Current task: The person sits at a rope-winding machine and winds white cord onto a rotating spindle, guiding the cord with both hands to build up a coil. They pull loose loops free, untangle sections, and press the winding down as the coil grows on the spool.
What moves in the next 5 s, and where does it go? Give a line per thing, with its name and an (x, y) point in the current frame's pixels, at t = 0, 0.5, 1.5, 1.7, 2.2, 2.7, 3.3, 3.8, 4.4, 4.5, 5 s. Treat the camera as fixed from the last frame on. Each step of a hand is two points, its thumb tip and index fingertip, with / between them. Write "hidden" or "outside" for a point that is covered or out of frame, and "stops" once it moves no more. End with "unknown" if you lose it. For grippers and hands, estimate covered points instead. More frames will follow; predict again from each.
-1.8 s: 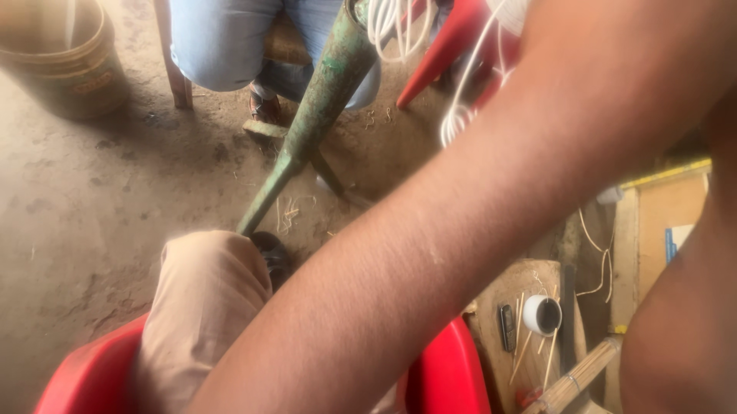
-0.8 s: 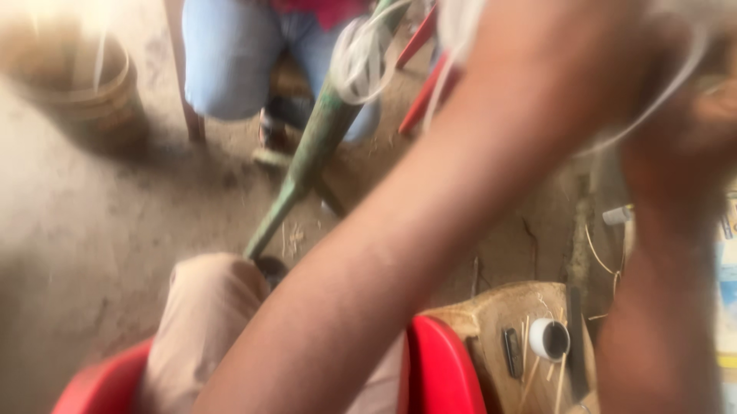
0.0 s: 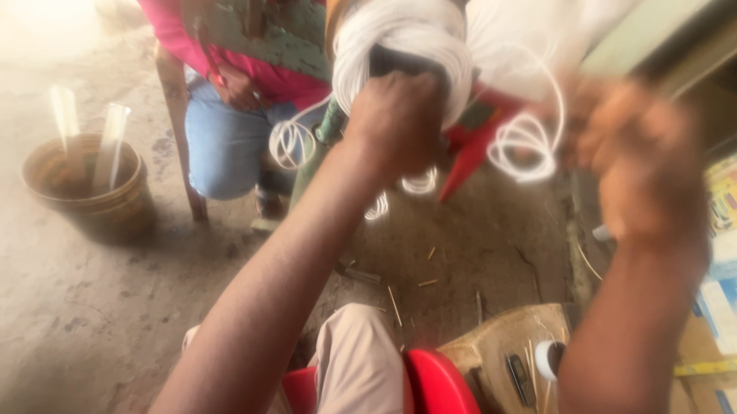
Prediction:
motor stator with white coil winding: (403, 63) (400, 81) (400, 81) (400, 81) (400, 81) (400, 81) (370, 40) (357, 52) (365, 29) (365, 58) (356, 72)
large looped bundle of white cord: (522, 149) (497, 148) (441, 144) (438, 142) (432, 137) (424, 132) (417, 147) (413, 161) (425, 113) (371, 116) (339, 119)
small white cord loop: (375, 207) (375, 207) (331, 236) (297, 232) (261, 214) (323, 230) (334, 220) stops
green metal swivel clamp: (259, 29) (265, 33) (265, 33) (265, 33) hidden hidden (254, 5) outside (256, 2) (254, 4) (247, 11)
left hand: (452, 153)/(424, 122) (367, 192)/(377, 155) (315, 186)/(329, 177) (303, 181)/(322, 176) (288, 173)/(295, 167) (327, 201)/(324, 184) (388, 96)/(401, 64) (411, 104)/(417, 81) (424, 40)/(411, 51) (338, 77)/(359, 55) (313, 201)/(310, 142)
right hand: (582, 90)/(565, 73) (473, 114)/(488, 95) (434, 132)/(434, 62) (397, 103)/(404, 70) (385, 77)/(400, 101) (385, 175)/(415, 31) (394, 75)/(410, 54) (374, 96)/(414, 52) (392, 88)/(405, 50) (392, 82)/(410, 54) (346, 145)/(363, 129)

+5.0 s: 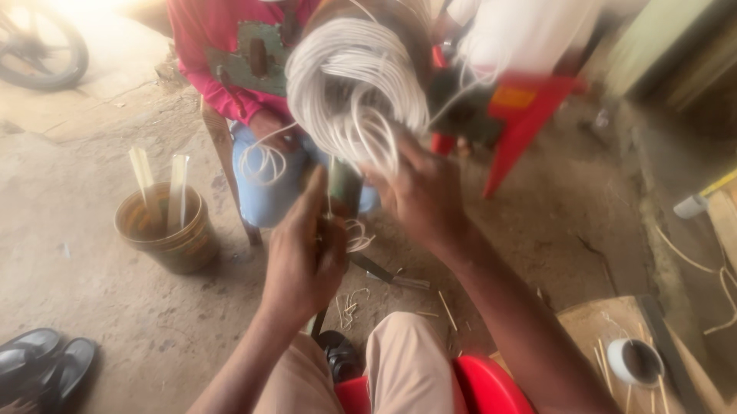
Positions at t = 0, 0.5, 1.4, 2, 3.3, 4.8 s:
motor stator with white coil winding: (357, 92) (347, 103) (348, 107) (338, 97) (332, 92) (368, 84)
small white cord loop: (352, 236) (299, 219) (325, 248) hidden hidden (321, 226)
loose white cord loop: (481, 63) (481, 63) (481, 63) (481, 63) (457, 60) (466, 160)
left hand: (333, 220)/(323, 165) (317, 188)/(324, 192) (315, 226)/(319, 231) (298, 223)/(299, 228) (385, 131)/(347, 165) (313, 38)/outside
right hand: (357, 163)/(372, 144) (346, 171)/(356, 146) (329, 169)/(349, 163) (315, 155)/(336, 146) (428, 91)/(423, 39) (418, 13)/outside

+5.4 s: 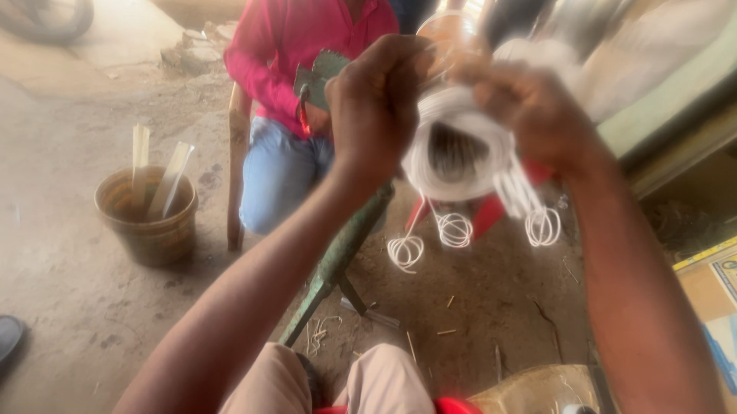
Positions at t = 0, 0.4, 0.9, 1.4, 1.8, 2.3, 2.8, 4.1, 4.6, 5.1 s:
motor stator with white coil winding: (457, 147) (457, 147) (447, 142) (440, 148) (444, 154) (450, 146) (458, 150) (364, 150) (361, 148) (358, 146)
small white cord loop: (455, 230) (455, 230) (455, 230) (455, 230) (455, 230) (455, 230) (455, 230) (418, 233) (411, 213) (437, 213)
green metal swivel clamp: (320, 80) (320, 80) (322, 95) (364, 97) (357, 123) (341, 111) (332, 107) hidden hidden hidden
left hand: (418, 56)/(420, 42) (375, 185)/(371, 160) (359, 190)/(380, 167) (390, 166)/(396, 142) (379, 170)/(389, 158) (407, 204)/(385, 139) (398, 189)/(403, 154) (322, 85)/(319, 84) unknown
right hand: (480, 88)/(459, 80) (601, 190)/(606, 166) (497, 242)/(517, 210) (498, 223)/(505, 201) (498, 202)/(504, 186) (560, 167)/(540, 170) (536, 181)/(531, 173) (419, 222)/(395, 204) (433, 219)/(414, 208) (445, 228)/(446, 207)

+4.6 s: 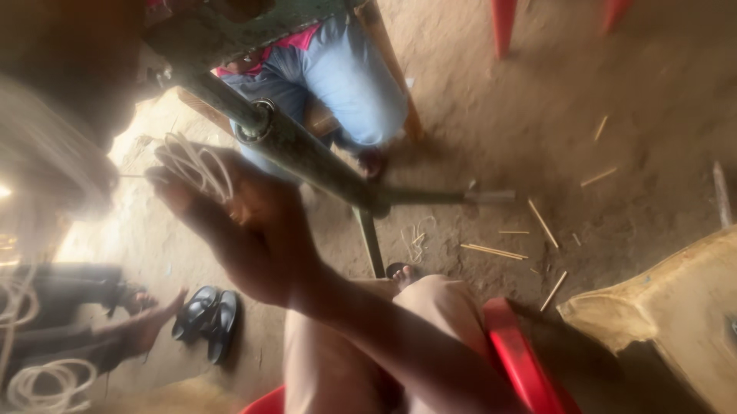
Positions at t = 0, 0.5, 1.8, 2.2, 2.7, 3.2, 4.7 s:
motor stator with white coil winding: (92, 111) (37, 136) outside outside stops
small white cord loop: (196, 167) (168, 165) hidden hidden hidden (270, 179) (276, 167)
right hand: (171, 184)/(162, 173) (180, 198)/(195, 135) (262, 165)/(178, 126) (278, 171)/(196, 111) (228, 198)/(230, 185) (241, 191)/(264, 151) (207, 152)/(268, 96)

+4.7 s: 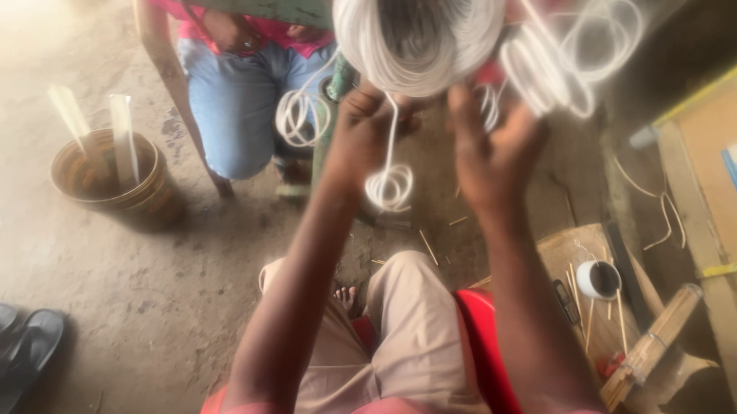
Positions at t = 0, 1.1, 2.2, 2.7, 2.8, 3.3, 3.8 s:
motor stator with white coil winding: (417, 25) (422, 26) (402, 9) (402, 9) (402, 9) (426, 29) (442, 43)
small white cord loop: (303, 117) (303, 117) (314, 131) stops
small white cord loop: (488, 107) (460, 114) (442, 123) stops
left hand: (404, 98)/(414, 91) outside/(335, 1) (317, 124)/(311, 79) (315, 138)/(300, 91) (338, 158)/(329, 117) outside (409, 5)/outside
right hand: (458, 86)/(486, 73) (460, 70)/(448, 92) (569, 104)/(604, 87) (527, 108)/(556, 84) (534, 100)/(565, 70) (615, 18)/outside (603, 118)/(627, 98)

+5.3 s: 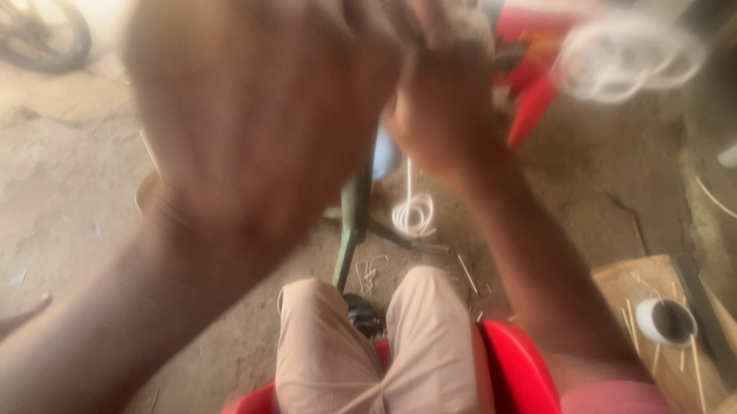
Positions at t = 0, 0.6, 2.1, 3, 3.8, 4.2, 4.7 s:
motor stator with white coil winding: hidden (412, 55) (415, 59) (378, 59) (359, 60) (359, 57) (353, 64)
green metal swivel clamp: hidden hidden (224, 41) (260, 27) (256, 27) (258, 25) (246, 21)
left hand: (294, 4)/(297, 73) (368, 31)/(368, 13) (346, 25)/(347, 16) (393, 94)/(389, 98) (393, 86)/(394, 88) (371, 83)/(373, 87) (360, 126)/(364, 74)
right hand: (401, 75)/outside (473, 185)/(471, 172) (452, 191)/(460, 130) (431, 138)/(430, 119) (404, 132)/(401, 144) (402, 139)/(394, 149) (394, 135)/(390, 138)

